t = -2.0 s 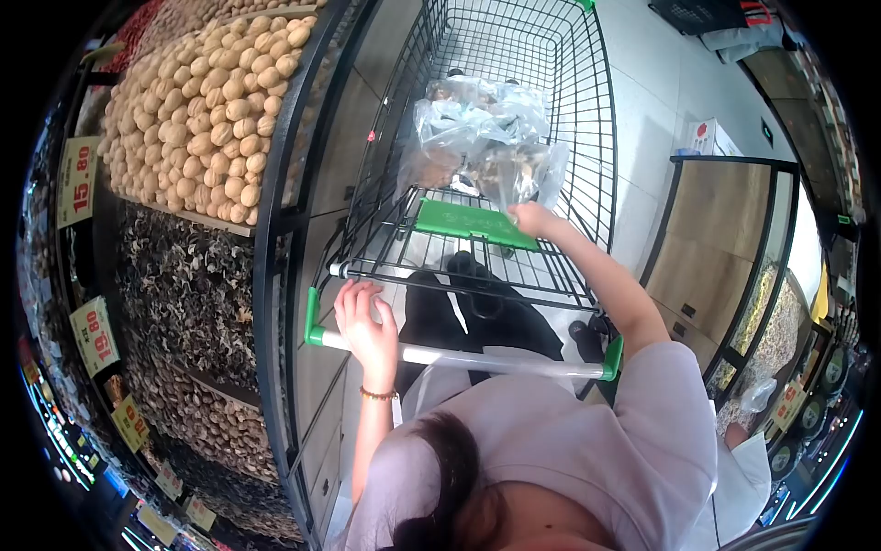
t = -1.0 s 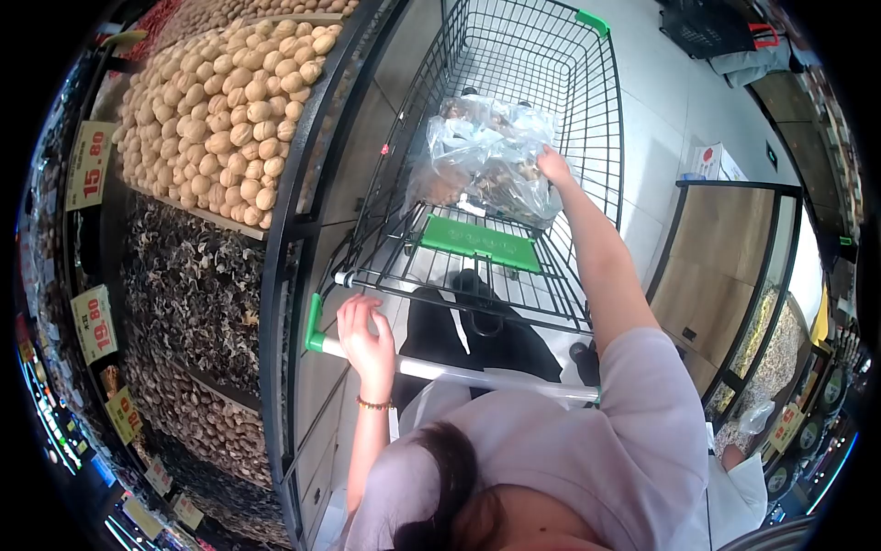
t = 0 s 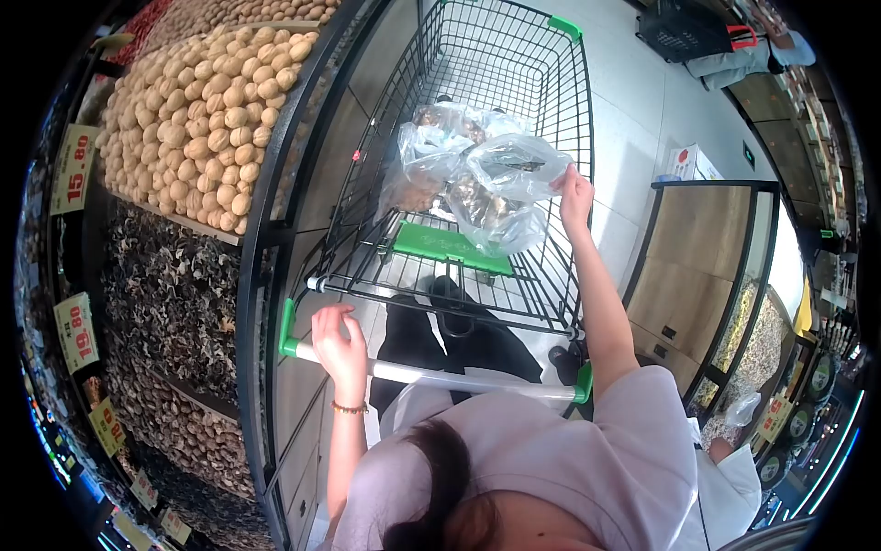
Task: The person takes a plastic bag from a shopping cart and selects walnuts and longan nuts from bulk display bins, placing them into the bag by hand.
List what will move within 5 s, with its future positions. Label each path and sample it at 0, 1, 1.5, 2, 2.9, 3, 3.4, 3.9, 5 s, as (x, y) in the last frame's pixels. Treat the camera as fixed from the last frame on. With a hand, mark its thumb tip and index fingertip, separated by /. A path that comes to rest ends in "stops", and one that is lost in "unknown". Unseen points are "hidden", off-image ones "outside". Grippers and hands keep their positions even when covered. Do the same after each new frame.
wire shopping cart with green trim: (465, 204) (465, 182) (488, 189) (497, 183) (492, 148) (513, 33) stops
clear plastic bag: hidden hidden hidden (507, 124) (504, 115) (514, 114) (527, 58) (531, 99) (335, 102)
plastic bag of dried mushrooms: (507, 193) (502, 169) (527, 161) stops
left hand: (346, 319)/(350, 313) (373, 316)/(368, 302) (424, 316)/(415, 291) (434, 322)/(442, 306) (430, 317)/(445, 298) (429, 317)/(443, 300) (428, 320)/(442, 307) (454, 275)/(416, 208) (237, 144)/(265, 109)
right hand: (570, 167)/(556, 182) (496, 217)/(497, 198) (472, 246)/(464, 248) (488, 141)/(488, 131) (526, 110)/(521, 100) (535, 107)/(527, 95) (574, 58)/(566, 34) (642, 107)/(669, 40) outside

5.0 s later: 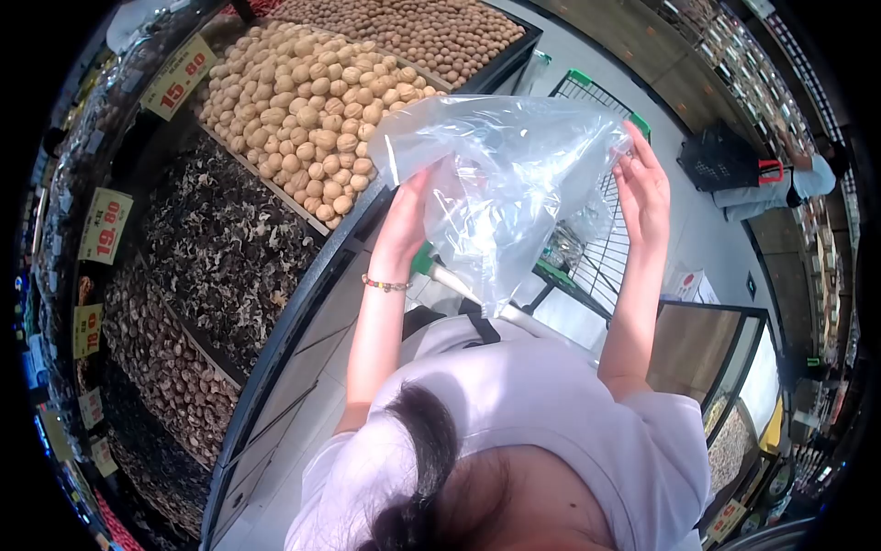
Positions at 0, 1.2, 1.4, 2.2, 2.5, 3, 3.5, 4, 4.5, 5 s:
clear plastic bag: (498, 179) (430, 252) (427, 266) (287, 344) (260, 365) (234, 309) (233, 285) (256, 274) (249, 302) (239, 296)
walnut: hidden hidden hidden hidden hidden (263, 140) (257, 296) (282, 254) (275, 316) hidden
walnut: hidden hidden hidden hidden hidden hidden hidden hidden (271, 109) (299, 297)
left hand: (426, 170)/(441, 154) (367, 283)/(375, 258) (336, 286)/(332, 266) (299, 360)/(294, 357) (233, 381)/(265, 376) (209, 368)/(225, 339) (212, 336)/(238, 321) (212, 357)/(233, 346) (221, 369)/(241, 353) (214, 346)/(228, 328)
right hand: (633, 162)/(627, 127) (492, 239)/(455, 208) (454, 258)/(421, 225) (263, 305)/(285, 308) (291, 149)/(282, 113) (260, 146)/(248, 132) (264, 303)/(247, 289) (260, 102)/(245, 98) (272, 120)/(259, 106) (306, 299)/(298, 293)

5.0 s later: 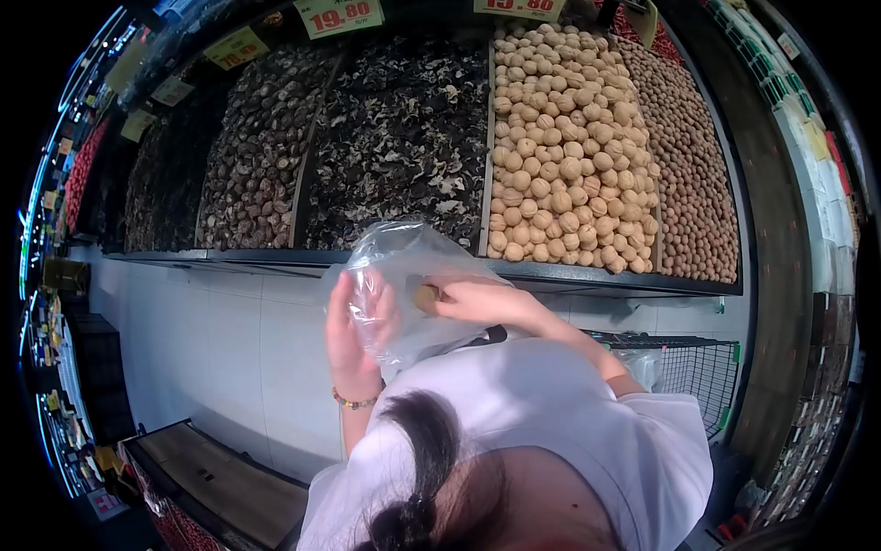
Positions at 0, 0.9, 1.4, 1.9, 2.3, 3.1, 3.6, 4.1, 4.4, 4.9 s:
clear plastic bag: (413, 289) (400, 306) (411, 296) (419, 299) (423, 301) (441, 311) (460, 300) (452, 295) (440, 294) (397, 306)
walnut: hidden (559, 126) (418, 299) (435, 302) hidden hidden hidden hidden hidden hidden
walnut: hidden hidden hidden hidden hidden (576, 135) (460, 300) (459, 298) hidden hidden
left hand: (339, 270)/(369, 282) (311, 294)/(338, 315) (342, 284)/(367, 306) (338, 284)/(363, 304) (341, 292)/(371, 317) (359, 299)/(389, 322) (387, 282)/(414, 300) (372, 277)/(400, 300) (360, 293)/(383, 315) (348, 319)/(366, 328)
right hand: (432, 308)/(428, 288) (546, 132)/(564, 120) (414, 305)/(423, 298) (451, 300)/(427, 274) (572, 164)/(583, 136) (568, 151)/(570, 129) (459, 315)/(458, 295) (466, 305)/(451, 267) (580, 116)/(586, 104) (581, 113)/(578, 89)

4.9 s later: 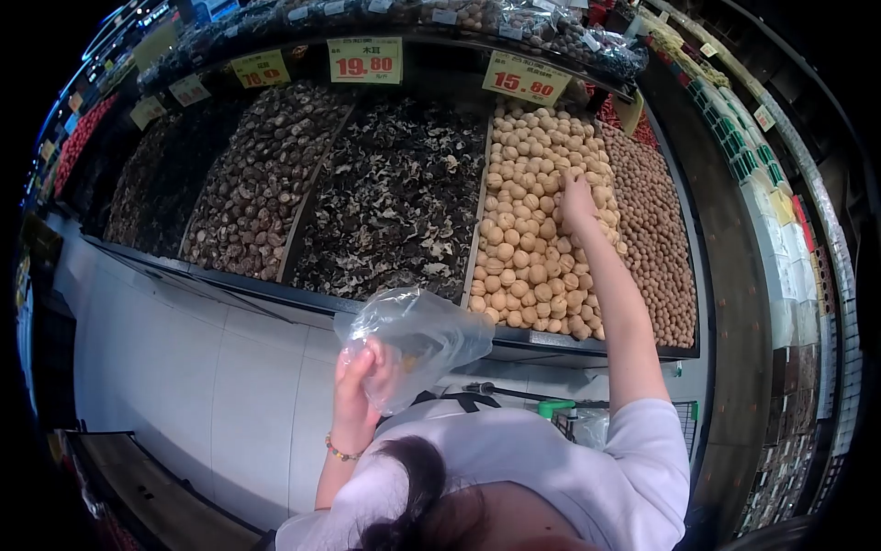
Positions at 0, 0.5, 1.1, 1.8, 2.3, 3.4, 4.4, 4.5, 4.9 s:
clear plastic bag: (410, 344) (433, 334) (471, 341) (466, 346) (457, 341) (467, 345) (462, 336) (457, 346) (450, 345)
pair of walnuts: (570, 179) (558, 228) (452, 351) hidden hidden hidden hidden hidden hidden
handful of walnuts: hidden hidden hidden hidden (592, 224) (591, 214) (467, 356) (454, 375) (445, 349)
left hand: (365, 350)/(376, 362) (383, 332)/(395, 350) (432, 327)/(437, 349) (410, 329)/(416, 350) (403, 327)/(409, 348) (412, 336)/(419, 355) (422, 336)/(437, 353) (432, 343)/(444, 358) (440, 356)/(446, 370)
right hand: (564, 195)/(564, 173) (569, 221)/(552, 213) (450, 354)/(444, 338) (579, 230)/(601, 213) (575, 223)/(599, 213) (581, 212)/(590, 202) (446, 349)/(440, 342) (437, 334)/(427, 334) (451, 316)/(437, 314)

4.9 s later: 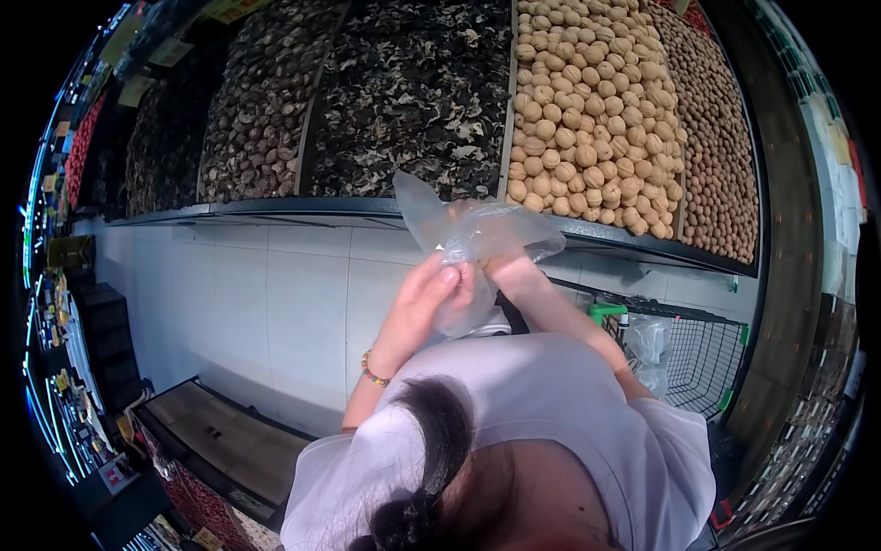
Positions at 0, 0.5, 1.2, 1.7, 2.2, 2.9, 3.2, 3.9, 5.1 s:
clear plastic bag: (468, 251) (464, 248) (449, 246) (462, 251) (435, 267) (436, 253) (429, 248) (420, 251) (425, 241)
handful of walnuts: (475, 248) (470, 263) (454, 258) (460, 263) (439, 278) (437, 259) (429, 261) (417, 266) (424, 254)
walnut: hidden hidden hidden hidden hidden hidden hidden (544, 100) (516, 123)
left hand: (453, 268)/(466, 282) (422, 249)/(445, 270) (405, 256)/(410, 256) (408, 263)/(403, 251) (384, 290)/(381, 279) (380, 264)/(380, 260) (380, 258)/(377, 254) (372, 263)/(370, 261) (379, 251)/(379, 246)
right hand: (480, 208)/(464, 207) (463, 223)/(457, 217) (462, 244)/(449, 249) (562, 115)/(548, 100) (573, 67)/(566, 48) (557, 97)/(557, 79) (540, 100)/(544, 79) (547, 109)/(547, 89) (515, 136)/(515, 113)

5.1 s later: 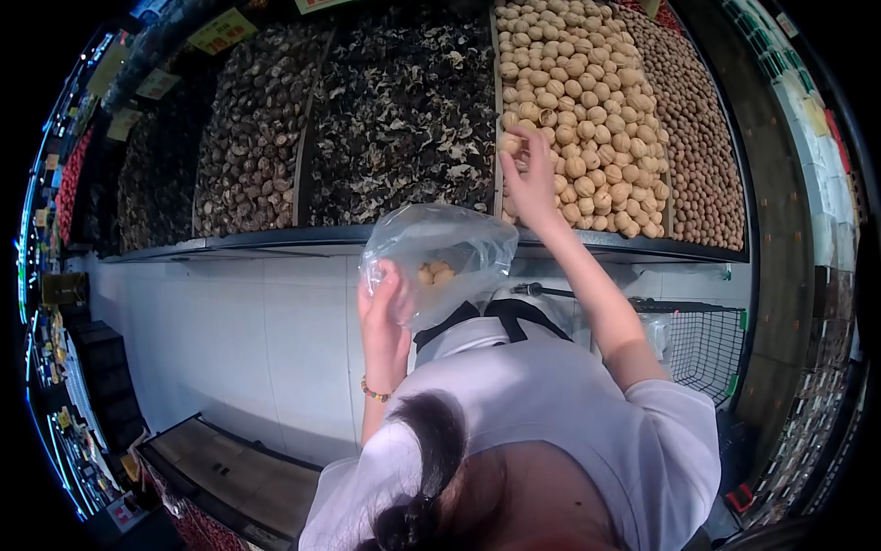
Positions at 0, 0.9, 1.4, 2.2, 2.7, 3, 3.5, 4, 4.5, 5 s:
wire shopping cart with green trim: (674, 347) (674, 347) (674, 347) (674, 347) (674, 347) (651, 382) (696, 407) (722, 419) (732, 411) (773, 357)
clear plastic bag: (436, 262) (421, 297) (401, 287) (388, 281) (421, 286) (460, 293) (578, 344) (676, 396) (713, 367) (690, 307)
handful of walnuts: (436, 274) (419, 304) (397, 296) (386, 290) (422, 294) (459, 299) (576, 353) (672, 405) (704, 381) (684, 311)
walnut: hidden hidden (554, 113) (481, 138) (432, 287) (477, 295) hidden hidden hidden hidden
left hand: (393, 274)/(392, 269) (372, 309)/(379, 312) (358, 296)/(364, 302) (348, 290)/(355, 290) (368, 276)/(370, 283) (408, 285)/(412, 291) (538, 332)/(542, 330) (659, 399)/(655, 388) (702, 372)/(697, 363) (674, 305)/(668, 316)
right hand: (510, 154)/(510, 132) (541, 117)/(553, 93) (552, 122)/(555, 108) (485, 149)/(495, 118) (526, 312)/(528, 293) (585, 388)/(598, 384) (627, 418)/(631, 417) (670, 433)/(673, 426) (672, 426)/(680, 421) (684, 224)/(700, 200)

